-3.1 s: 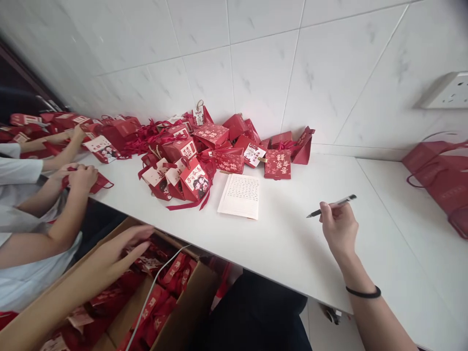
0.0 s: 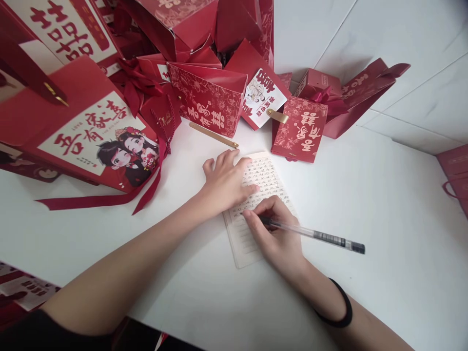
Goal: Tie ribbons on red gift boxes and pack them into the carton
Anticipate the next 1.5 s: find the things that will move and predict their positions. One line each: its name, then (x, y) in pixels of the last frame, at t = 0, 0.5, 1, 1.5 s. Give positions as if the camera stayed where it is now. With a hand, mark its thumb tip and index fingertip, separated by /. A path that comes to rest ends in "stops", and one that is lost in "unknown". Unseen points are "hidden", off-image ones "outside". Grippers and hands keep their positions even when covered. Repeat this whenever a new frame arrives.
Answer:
black and clear pen: (303, 232) (290, 224) (291, 222) (295, 222)

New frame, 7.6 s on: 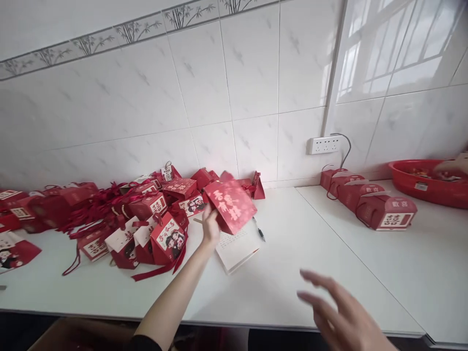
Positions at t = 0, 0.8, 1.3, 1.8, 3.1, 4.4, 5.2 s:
red floral gift box with ribbon handle: (230, 205) (273, 204) (265, 207) (267, 209) (265, 213) stops
left hand: (218, 209)/(218, 200) (264, 186)/(259, 182) (263, 185)/(260, 185) (265, 189)/(273, 188) (261, 187)/(270, 178) (255, 192)/(266, 172) (258, 192)/(267, 172)

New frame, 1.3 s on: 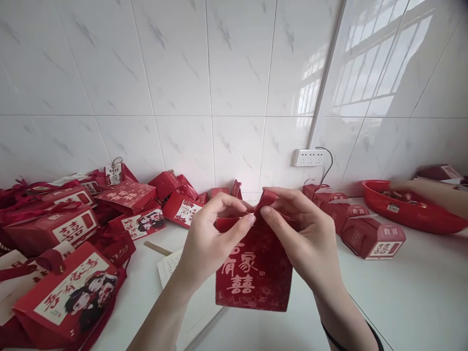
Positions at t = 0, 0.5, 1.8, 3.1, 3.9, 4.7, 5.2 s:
red floral gift box with ribbon handle: (254, 261) (259, 268) (256, 285) (261, 299) (261, 299) (255, 294) (256, 304)
left hand: (251, 215)/(246, 214) (254, 223)/(268, 222) (248, 222)/(268, 207) (238, 232)/(263, 196) (244, 234)/(263, 198) (242, 231)/(268, 202) (237, 234)/(270, 207)
right hand: (267, 207)/(262, 195) (267, 206)/(265, 190) (263, 223)/(259, 225) (278, 236)/(264, 238) (270, 236)/(262, 225) (266, 232)/(261, 226) (263, 232)/(259, 230)

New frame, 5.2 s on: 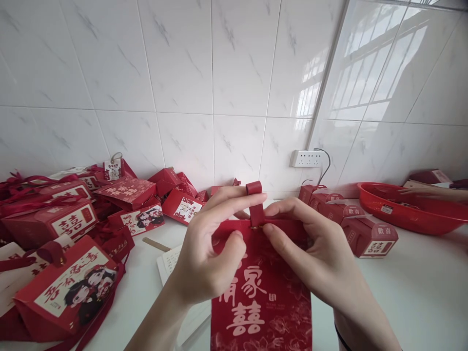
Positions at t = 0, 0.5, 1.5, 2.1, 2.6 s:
red floral gift box with ribbon handle: (261, 290) (266, 289) (285, 233) (251, 202) (176, 286)
left hand: (241, 226)/(275, 199) (248, 221)/(271, 197) (255, 208)/(260, 219) (221, 194)/(235, 192) (70, 295)/(124, 294)
right hand: (267, 224)/(263, 222) (268, 221)/(264, 221) (315, 175)/(303, 172) (236, 254)/(241, 256) (237, 253)/(243, 265)

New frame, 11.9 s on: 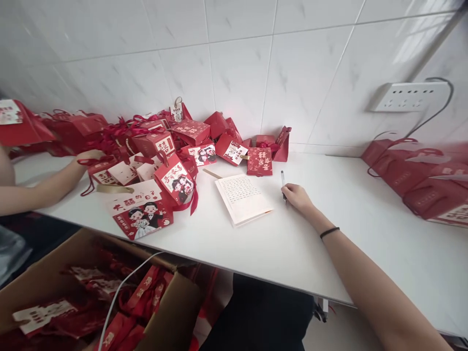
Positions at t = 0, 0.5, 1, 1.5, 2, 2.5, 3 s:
black and clear pen: (284, 187) (288, 183) (278, 180) (259, 181) (258, 186) stops
right hand: (284, 189)/(285, 196) (287, 185)/(288, 190) (256, 187)/(269, 187) (236, 187)/(244, 195) (238, 195)/(248, 200) stops

